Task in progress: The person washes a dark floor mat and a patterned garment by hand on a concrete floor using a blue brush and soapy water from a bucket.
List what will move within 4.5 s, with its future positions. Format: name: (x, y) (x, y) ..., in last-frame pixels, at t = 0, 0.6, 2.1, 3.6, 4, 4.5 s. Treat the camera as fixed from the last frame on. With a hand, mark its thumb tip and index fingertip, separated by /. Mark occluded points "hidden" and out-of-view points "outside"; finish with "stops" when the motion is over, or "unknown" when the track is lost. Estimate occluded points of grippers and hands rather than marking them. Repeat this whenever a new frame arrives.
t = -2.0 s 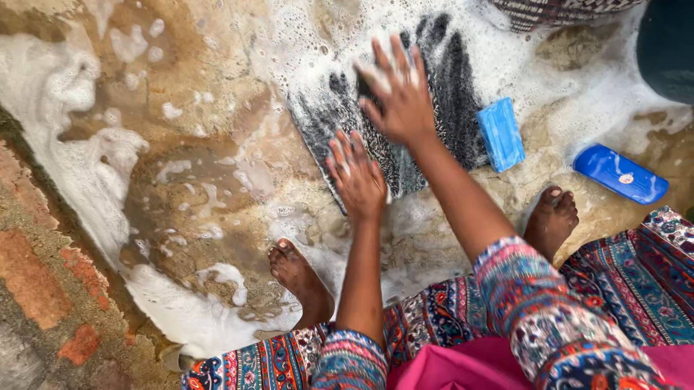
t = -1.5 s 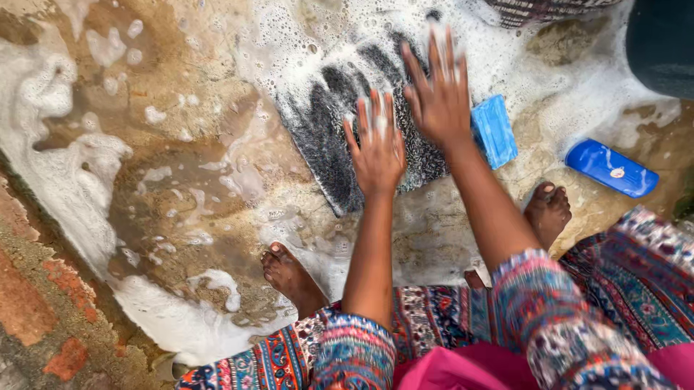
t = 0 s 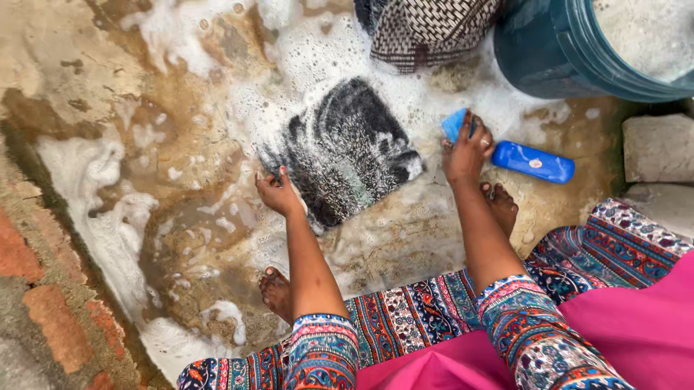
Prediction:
dark shaggy floor mat: (345, 154) (324, 188) (321, 229) (356, 213) (347, 187) (348, 167)
dark blue scrub brush: (534, 163) (534, 163) hidden (507, 175) (496, 154) (337, 187)
light blue soap bar: (457, 126) (451, 149) stops
left hand: (287, 171)/(270, 174) (344, 213)/(338, 198) (184, 274)/(170, 259) (346, 272)/(340, 251) (358, 261)/(325, 221) (336, 242)/(326, 207)
right hand: (441, 143)/(465, 112) (374, 208)/(351, 178) (377, 176)/(363, 173) (492, 184)/(500, 166) (483, 173)/(506, 149) (347, 193)/(317, 194)

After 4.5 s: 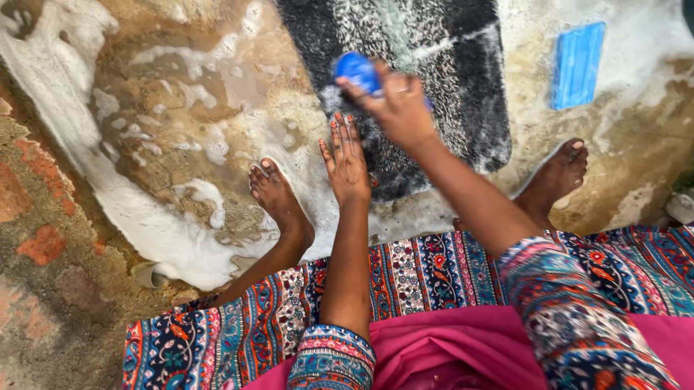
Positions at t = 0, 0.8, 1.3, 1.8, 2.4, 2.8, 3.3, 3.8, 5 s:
dark shaggy floor mat: (396, 54) (391, 49) (399, 66) (402, 59) (393, 64) (397, 76) (395, 62) (379, 55) (376, 58)
dark blue scrub brush: (374, 85) (393, 89) (381, 131) (421, 125) (429, 134) (415, 150) (415, 139) (340, 61) (351, 149)
left hand: (348, 160)/(348, 110) (357, 170)/(339, 111) (343, 152)/(342, 112) (365, 171)/(345, 110) (367, 179)/(338, 118) (369, 179)/(344, 115) (370, 184)/(344, 120) (280, 80)/(278, 45) (278, 55)/(270, 16)
right hand: (381, 96)/(339, 86) (393, 109)/(384, 81) (386, 150)/(371, 123) (412, 148)/(442, 114) (421, 154)/(458, 134) (416, 168)/(442, 151) (422, 157)/(444, 137) (346, 92)/(351, 44) (364, 167)/(339, 149)

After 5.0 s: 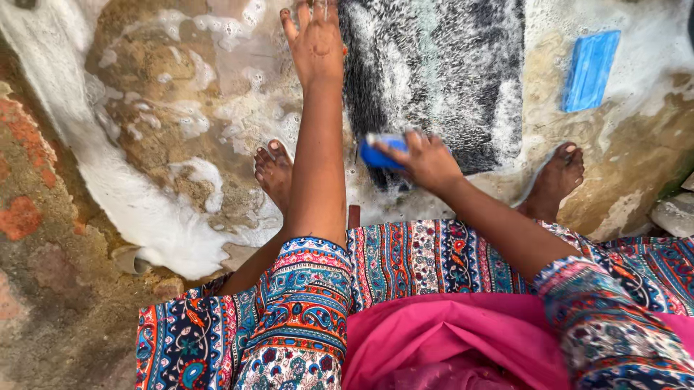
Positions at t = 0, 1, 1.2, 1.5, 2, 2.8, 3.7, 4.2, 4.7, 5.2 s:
dark shaggy floor mat: (432, 60) (437, 42) (432, 39) (442, 43) (434, 51) (421, 58) (440, 139) (443, 117) (444, 115) (454, 109)
dark blue scrub brush: (390, 152) (476, 17) (469, 36) (426, 84) (481, 91) (511, 107) (495, 133) (501, 46) (510, 14) outside
left hand: (325, 43)/outside (387, 101)/(367, 70) (383, 104)/(364, 70) (385, 106)/(366, 72) (378, 105)/(361, 73) (367, 100)/(342, 96) (395, 166)/(366, 141) (380, 146)/(342, 86) (370, 148)/(334, 79) (386, 152)/(342, 82)
right hand: (402, 172)/(380, 151) (454, 43)/outside (464, 68)/(461, 30) (436, 94)/(446, 58) (459, 112)/(473, 80) (487, 124)/(558, 96) (470, 155)/(525, 110) (481, 72)/(500, 31) (484, 39)/outside (480, 11)/outside

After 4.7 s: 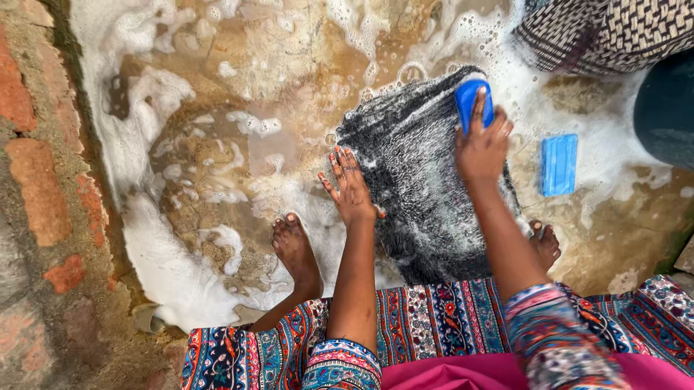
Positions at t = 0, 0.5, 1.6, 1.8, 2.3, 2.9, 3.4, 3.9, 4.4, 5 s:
dark shaggy floor mat: (428, 179) (437, 174) (431, 172) (426, 168) (426, 167) (424, 167) (426, 166) (421, 166) (422, 173) (422, 173)
dark blue scrub brush: (474, 110) (487, 76) (443, 168) (489, 158) (398, 154) (328, 172) (356, 180) (348, 152) (435, 134) (489, 169)
left hand: (367, 202)/(341, 147) (381, 207)/(346, 148) (376, 205)/(346, 150) (365, 188)/(344, 139) (341, 179)/(338, 139) (351, 180)/(310, 162) (358, 185)/(308, 160) (375, 192)/(310, 160) (382, 200)/(314, 167) (382, 203)/(315, 170)
right hand: (457, 125)/(475, 93) (453, 106)/(473, 73) (435, 182)/(449, 155) (461, 168)/(494, 143) (403, 155)/(423, 129) (359, 161)/(352, 131) (383, 175)/(353, 180) (376, 145)/(348, 141) (433, 150)/(437, 117) (474, 172)/(496, 135)

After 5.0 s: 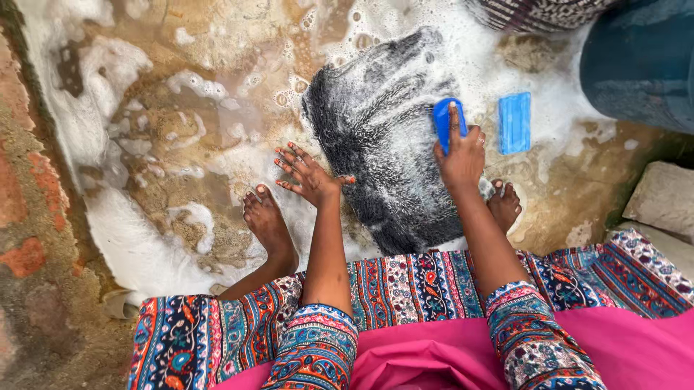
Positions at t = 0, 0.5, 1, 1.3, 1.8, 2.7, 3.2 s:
dark shaggy floor mat: (390, 146) (379, 147) (390, 167) (479, 151) outside (510, 129) (505, 98)
dark blue scrub brush: (450, 128) (557, 191) (596, 241) (596, 241) (596, 241) (596, 241) hidden
left hand: (355, 178)/(286, 146) (352, 190)/(317, 189) (391, 168)/(377, 146) (439, 171)/(440, 118) (531, 182)/(542, 122) (522, 144)/(516, 118) (542, 53)/(535, 15)
right hand: (443, 142)/(461, 103) (519, 169)/(555, 149) (406, 204)/(414, 156) (535, 104)/(545, 48) outside outside (575, 82)/(597, 52)

